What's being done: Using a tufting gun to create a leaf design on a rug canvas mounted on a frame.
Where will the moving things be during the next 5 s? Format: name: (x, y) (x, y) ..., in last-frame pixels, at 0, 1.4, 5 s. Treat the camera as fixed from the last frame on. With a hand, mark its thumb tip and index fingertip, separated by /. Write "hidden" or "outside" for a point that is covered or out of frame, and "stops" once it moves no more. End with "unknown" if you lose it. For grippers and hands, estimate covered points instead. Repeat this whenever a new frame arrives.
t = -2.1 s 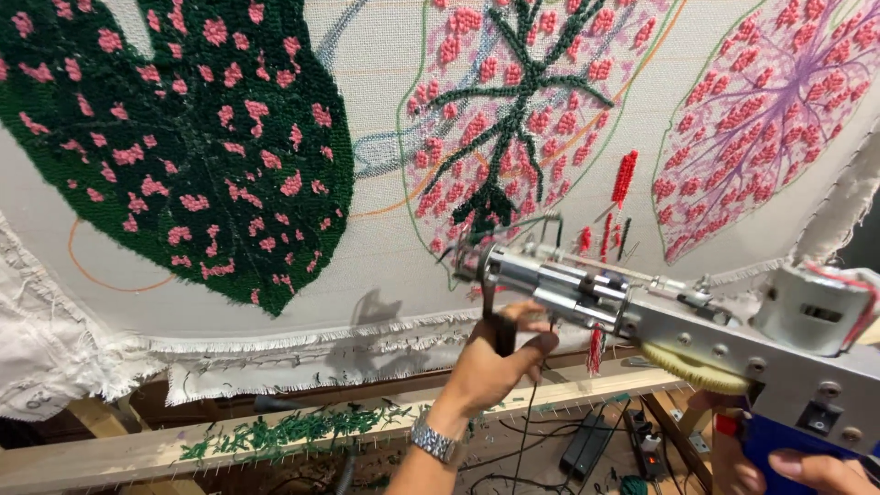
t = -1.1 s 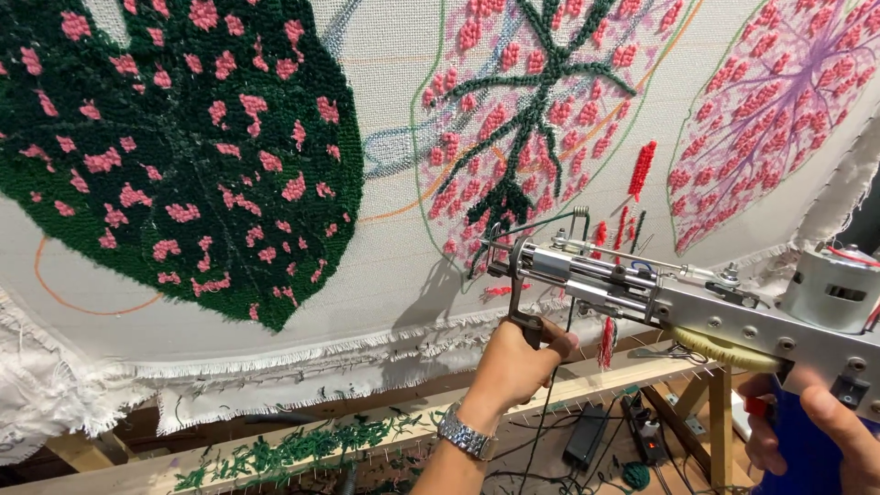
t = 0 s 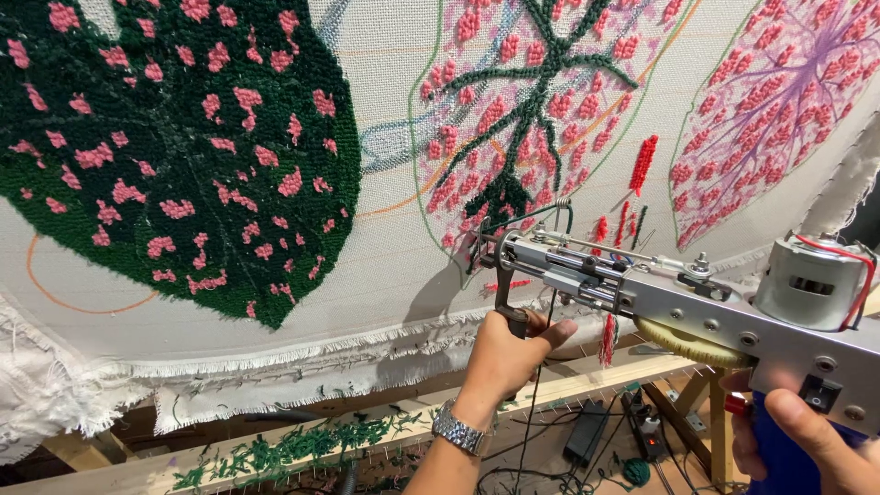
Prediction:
silver and blue tufting gun: (694, 316) (595, 339) (696, 316)
left hand: (573, 327)/(544, 350) (461, 285)/(424, 289) (582, 317)/(573, 339)
right hand: (770, 396)/(759, 366) (593, 432)/(595, 397) unknown

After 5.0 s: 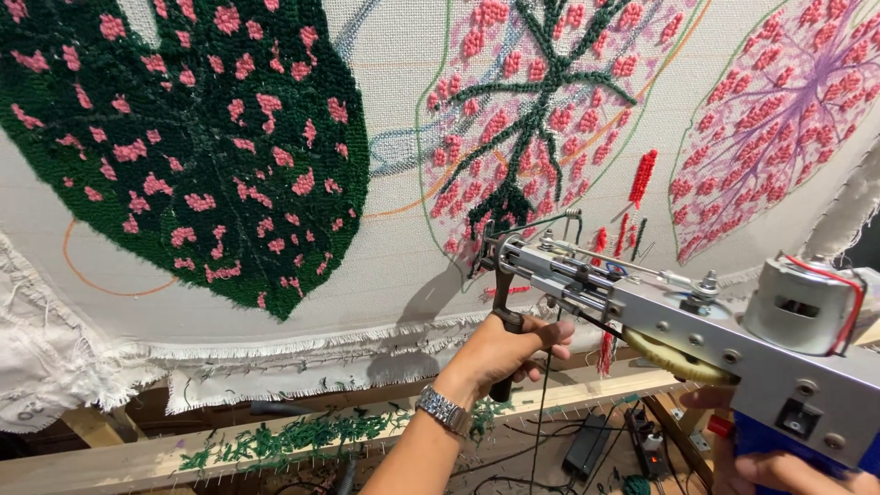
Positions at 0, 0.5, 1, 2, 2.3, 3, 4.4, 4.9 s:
silver and blue tufting gun: (681, 330) (700, 338) (732, 366) (680, 295) (705, 316) (700, 306) (715, 287) (662, 288)
left hand: (570, 325)/(563, 347) (566, 326)/(579, 342) (572, 339)/(588, 348) (553, 330)/(567, 331) (576, 343)/(592, 346) (575, 338)/(589, 331) (556, 326)/(569, 324) (555, 324)/(567, 322)

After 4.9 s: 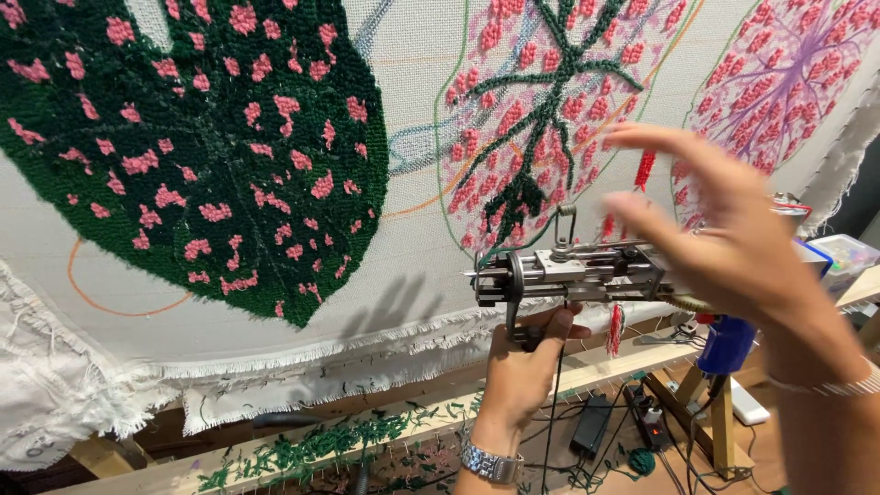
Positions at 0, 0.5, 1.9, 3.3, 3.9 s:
silver and blue tufting gun: (667, 272) (716, 306) (693, 309) (685, 319) (645, 312)
left hand: (567, 314)/(576, 312) (572, 326)/(588, 328) (534, 307)/(531, 325) (532, 306)/(526, 330) (498, 296)/(492, 306)
right hand: (610, 211)/(610, 145) outside/(849, 351) (732, 402)/(721, 382) (729, 421)/(716, 392) (675, 411)/(676, 379)

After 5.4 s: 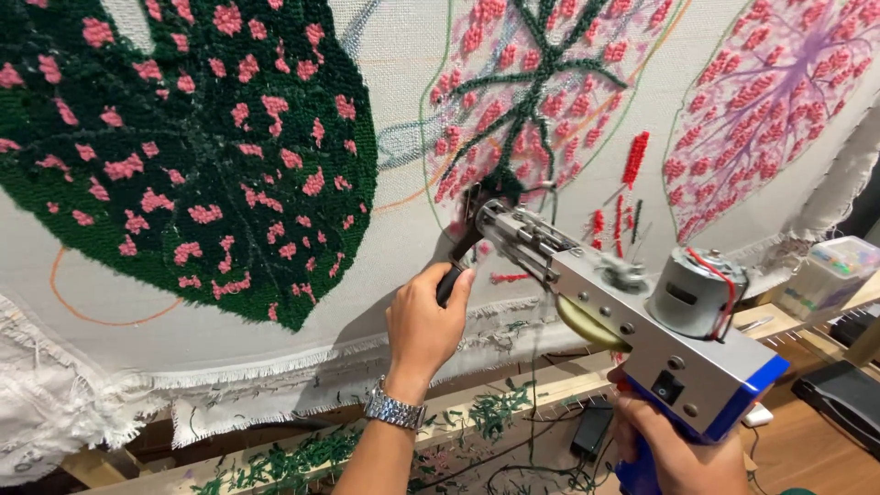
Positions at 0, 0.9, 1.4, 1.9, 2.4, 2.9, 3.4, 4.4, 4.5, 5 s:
silver and blue tufting gun: (612, 309) (734, 321) (750, 308) (753, 317) (755, 312) (765, 316) (751, 323) (743, 326) (741, 335) (742, 349)
left hand: (470, 272)/(456, 279) (609, 327)/(617, 327) (506, 242)/(484, 225) (491, 240)/(485, 237) (512, 221)/(501, 212) (490, 222)/(484, 222) (505, 238)/(493, 228) (541, 290)/(523, 278) (578, 317)/(557, 287) (632, 348)/(629, 352)
right hand: (628, 403)/(628, 371) (776, 433)/(744, 406) (809, 433)/(758, 405) (810, 435)/(758, 395) (814, 436)/(766, 397) (819, 435)/(772, 393) (812, 435)/(768, 401) (814, 438)/(766, 397) (817, 444)/(751, 398) (805, 458)/(761, 411)

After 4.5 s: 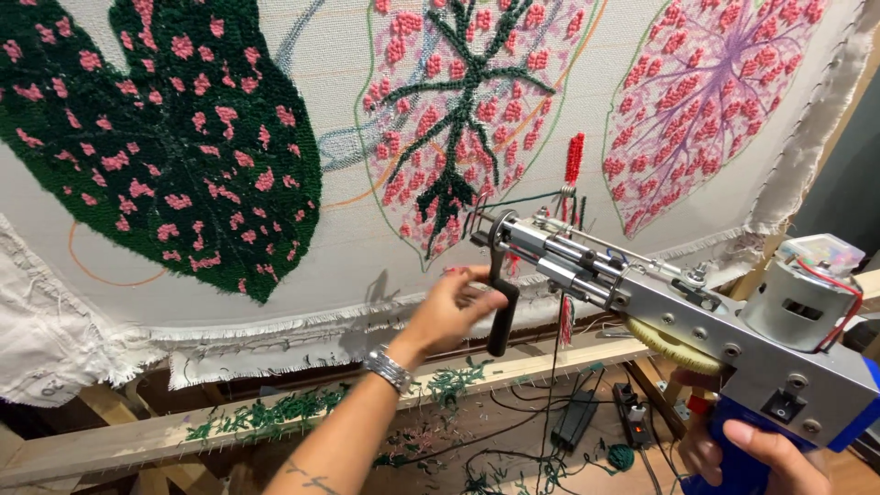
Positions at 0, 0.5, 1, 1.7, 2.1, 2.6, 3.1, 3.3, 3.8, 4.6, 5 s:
silver and blue tufting gun: (681, 323) (672, 335) (630, 315) (588, 304) (569, 296) (528, 280) (523, 275) (528, 275) (612, 296) (664, 314) (680, 308)
left hand: (499, 294)/(497, 270) (551, 325)/(557, 331) (521, 315)/(523, 321) (504, 296)/(501, 305) (493, 282)/(491, 296) (450, 267)/(433, 289) (441, 258)/(434, 278) (440, 255)/(435, 277) (493, 285)/(505, 269) (531, 292)/(542, 298) (537, 289)/(539, 294)
right hand: (734, 428)/(691, 387) (736, 446)/(709, 403) (682, 417)/(662, 377) (633, 400)/(625, 369) (604, 384)/(602, 343) (545, 361)/(560, 335) (541, 360)/(549, 333) (542, 359)/(549, 338) (694, 390)/(689, 358) (720, 423)/(692, 382) (709, 417)/(682, 383)

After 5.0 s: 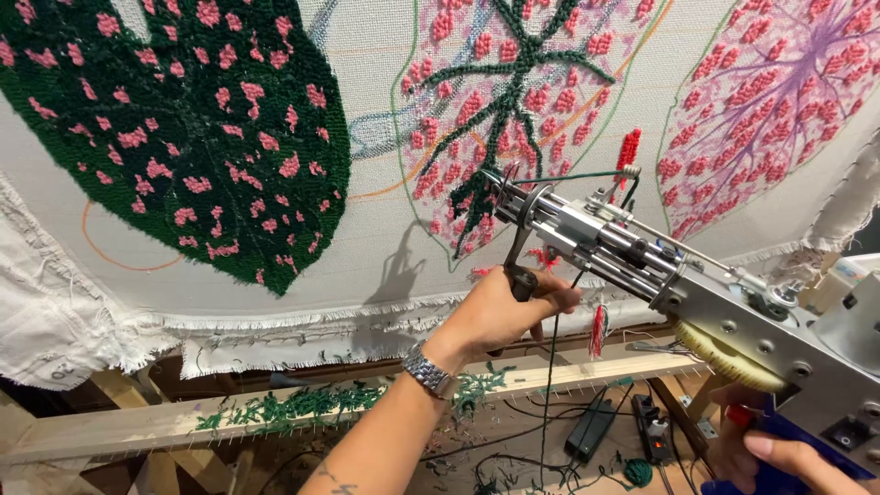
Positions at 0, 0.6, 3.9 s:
silver and blue tufting gun: (729, 325) (745, 326) (667, 303)
left hand: (572, 297)/(572, 301) (467, 207)/(459, 201) (559, 297)/(549, 292)
right hand: (749, 442)/(718, 402) (779, 451)/(736, 398) (809, 421)/(787, 370)

